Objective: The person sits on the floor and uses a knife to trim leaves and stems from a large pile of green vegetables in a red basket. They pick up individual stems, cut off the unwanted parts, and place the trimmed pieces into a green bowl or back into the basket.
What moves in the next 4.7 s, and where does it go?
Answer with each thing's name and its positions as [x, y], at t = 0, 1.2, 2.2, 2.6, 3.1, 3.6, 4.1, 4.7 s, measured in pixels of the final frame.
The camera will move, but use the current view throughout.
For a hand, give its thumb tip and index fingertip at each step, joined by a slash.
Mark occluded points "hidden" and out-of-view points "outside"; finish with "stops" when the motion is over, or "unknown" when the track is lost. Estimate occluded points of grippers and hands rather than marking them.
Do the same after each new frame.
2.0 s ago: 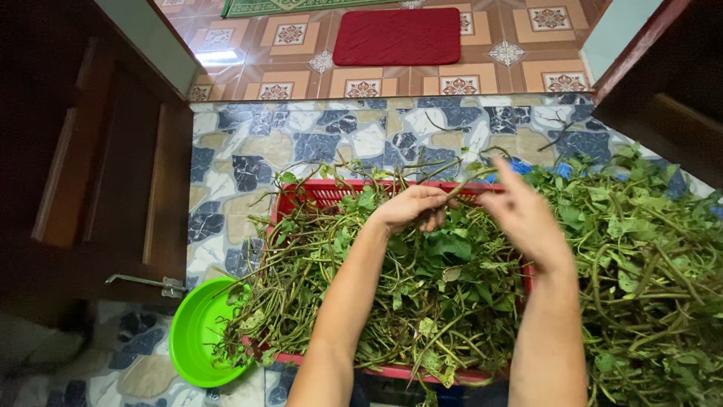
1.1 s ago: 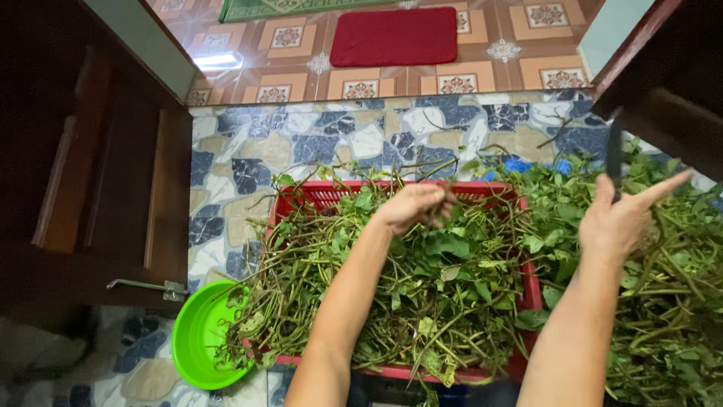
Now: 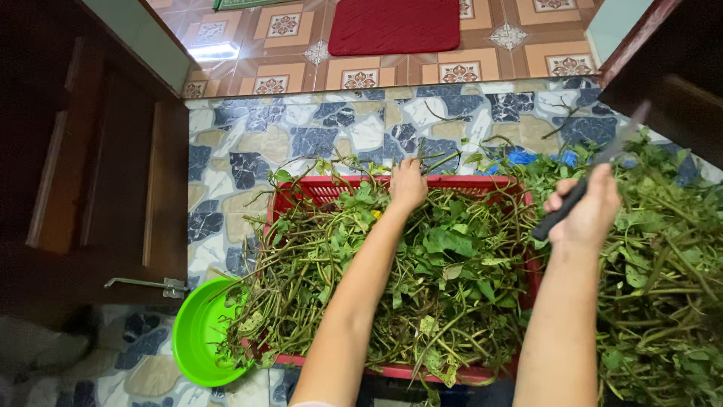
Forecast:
black-handled knife: [590, 172] [433, 187] [485, 156] [626, 157] [467, 171] [487, 156] [458, 172] [475, 160]
long leafy vine: hidden [441, 205] [460, 177] [476, 227] [448, 196] [454, 179] [456, 188] [463, 186]
left hand: [423, 175]/[419, 160] [432, 197]/[443, 192] [429, 202]/[435, 197] [462, 233]/[465, 225] [442, 186]/[455, 185] [434, 198]/[436, 188] [444, 210]/[445, 168] [422, 210]/[421, 152]
right hand: [610, 168]/[591, 170] [452, 201]/[455, 182] [497, 177]/[512, 162] [607, 166]/[646, 158] [476, 185]/[491, 177] [496, 181]/[517, 149] [474, 187]/[481, 181] [486, 181]/[492, 177]

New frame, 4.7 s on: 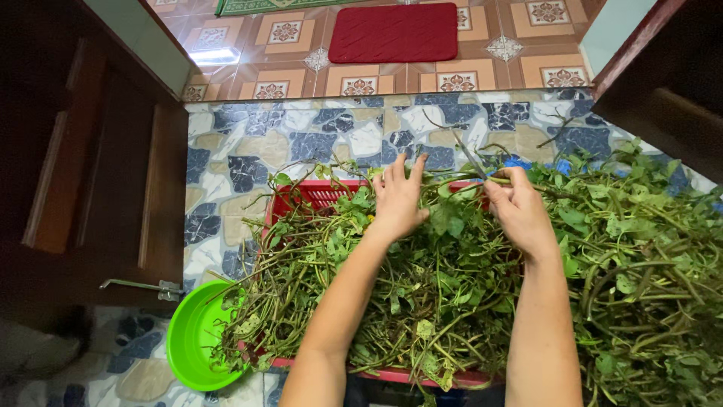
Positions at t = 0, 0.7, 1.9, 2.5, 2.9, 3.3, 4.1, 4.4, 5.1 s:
black-handled knife: [476, 164] [478, 160] hidden [517, 207] [644, 231] [634, 227] [620, 195] [570, 167] [557, 191]
tangle of leafy vines: hidden hidden [530, 198] [547, 208] [626, 219] [628, 216] [608, 195] hidden hidden
left hand: [422, 213]/[422, 156] [459, 198]/[457, 195] [490, 239]/[490, 205] [513, 241]/[504, 223] [506, 227]/[510, 221] [484, 189]/[490, 180] [472, 215]/[470, 201] [495, 269]/[506, 257] [491, 183]/[497, 199]
right hand: [487, 185]/[493, 181] [498, 178]/[513, 172] [542, 194]/[544, 189] [523, 213]/[528, 210] [638, 241]/[650, 240] [633, 226]/[653, 222] [605, 190]/[601, 189] [560, 190]/[572, 177] [544, 200]/[562, 171]

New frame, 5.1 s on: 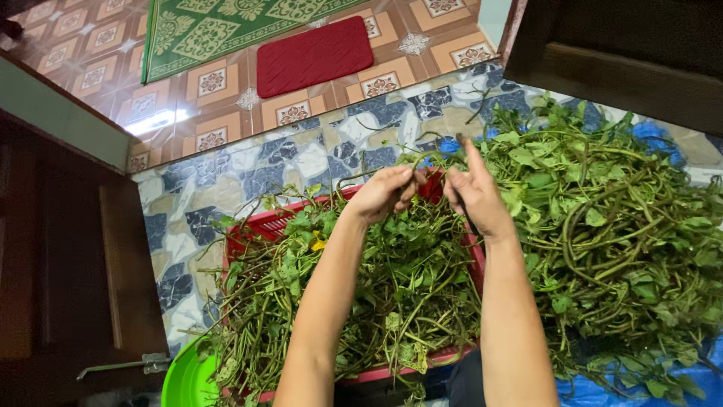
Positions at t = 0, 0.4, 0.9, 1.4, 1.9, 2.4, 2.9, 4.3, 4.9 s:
black-handled knife: [462, 158] [447, 187] [431, 171] [462, 151] [457, 149] [451, 146] [395, 183] [413, 160] [392, 190]
thick green vine stem: [416, 170] [380, 159] [403, 187] [433, 188] [425, 176] [414, 184] [399, 180] [398, 182] [407, 191]
left hand: [409, 168]/[420, 181] [361, 175]/[374, 180] [391, 188]/[403, 197] [403, 210]/[410, 214] [398, 203]/[401, 203] [390, 201]/[394, 201] [385, 194]/[394, 205] [385, 195]/[394, 203] [387, 196]/[399, 198]
right hand: [450, 170]/[464, 140] [455, 175]/[440, 179] [425, 183]/[430, 154] [469, 171]/[482, 165] [460, 175]/[480, 142] [456, 169]/[459, 149] [403, 200]/[410, 155] [423, 182]/[424, 154] [405, 202]/[411, 178]

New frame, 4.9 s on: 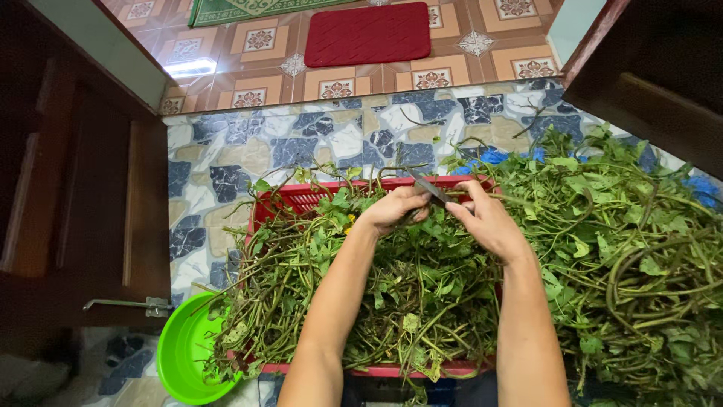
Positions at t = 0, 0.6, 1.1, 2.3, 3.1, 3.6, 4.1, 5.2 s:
black-handled knife: [436, 191] [444, 188] [453, 188] [419, 204] [473, 185] [461, 195] [474, 190] [465, 152]
branched vine with dark leaves: hidden hidden [398, 166] [404, 188] [430, 219] [431, 186] [440, 211] [441, 199]
left hand: [426, 195]/[437, 200] [428, 198]/[427, 186] [397, 169]/[392, 179] [396, 166]/[404, 173] [425, 216]/[421, 214] [418, 156]/[420, 156] [373, 206]/[354, 187] [436, 185]/[449, 183]
right hand: [448, 206]/[457, 183] [455, 204]/[464, 188] [467, 201]/[478, 189] [424, 213]/[415, 195] [479, 178]/[465, 187] [457, 194]/[451, 196] [474, 211]/[476, 220] [452, 163]/[450, 179]

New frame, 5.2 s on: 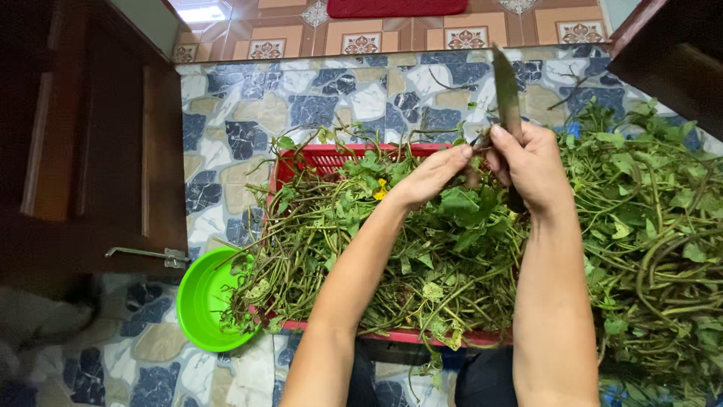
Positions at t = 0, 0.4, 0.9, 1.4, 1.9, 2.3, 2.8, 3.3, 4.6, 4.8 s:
black-handled knife: [509, 118] [469, 147] [442, 163] [503, 133] [463, 177] [505, 211] [510, 207] [521, 196] [500, 206] [505, 207]
branched vine with dark leaves: [474, 170] [441, 170] [436, 173] [437, 177] [419, 154] hidden hidden hidden hidden hidden
left hand: [469, 155]/[482, 154] [414, 136]/[427, 142] [419, 142]/[430, 149] [427, 156]/[444, 162] [422, 150]/[424, 153] [457, 224]/[452, 212] [436, 191]/[439, 183] [429, 180]/[434, 180] [442, 184]/[443, 181] [450, 182]/[449, 176]
right hand: [493, 129]/[489, 147] [458, 170]/[459, 156] [443, 182]/[444, 161] [487, 149]/[490, 156] [451, 185]/[449, 192] [499, 223]/[501, 228] [505, 217]/[504, 222] [517, 207]/[515, 211] [492, 229]/[517, 208] [502, 227]/[519, 214]

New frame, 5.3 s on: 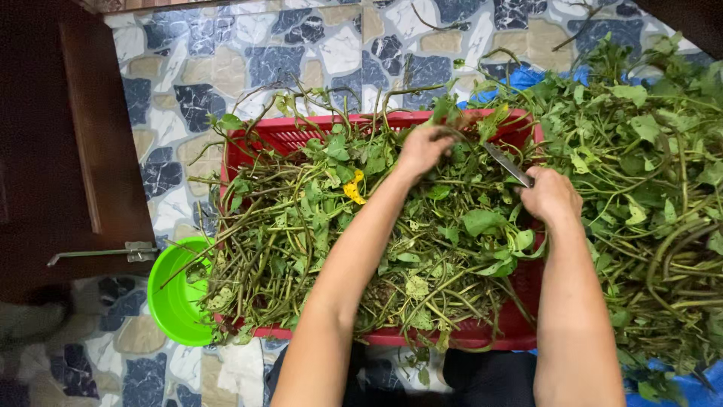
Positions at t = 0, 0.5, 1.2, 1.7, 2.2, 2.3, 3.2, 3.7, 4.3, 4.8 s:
black-handled knife: [512, 168] [502, 190] [512, 179] [476, 154] [438, 165] [434, 168] [451, 161] [460, 154] [401, 182] [417, 172]
bunch of brown stem pieces: hidden [418, 128] [477, 179] [368, 125] [399, 258] [402, 257] [399, 257] [379, 193] [347, 123] [351, 138]
left hand: [450, 141]/[454, 135] [421, 127]/[427, 129] [474, 188]/[474, 178] [380, 140]/[384, 136] [389, 286]/[397, 263] [387, 281]/[394, 266] [379, 288]/[383, 273] [380, 214]/[382, 201] [353, 140]/[350, 116] [358, 154]/[358, 135]
right hand: [516, 191]/[523, 179] [498, 212]/[497, 220] [511, 201]/[509, 208] [480, 180]/[482, 187] [445, 196]/[445, 197] [443, 197]/[444, 198] [456, 192]/[457, 184] [462, 185]/[464, 173] [396, 192]/[386, 197] [417, 194]/[413, 196]

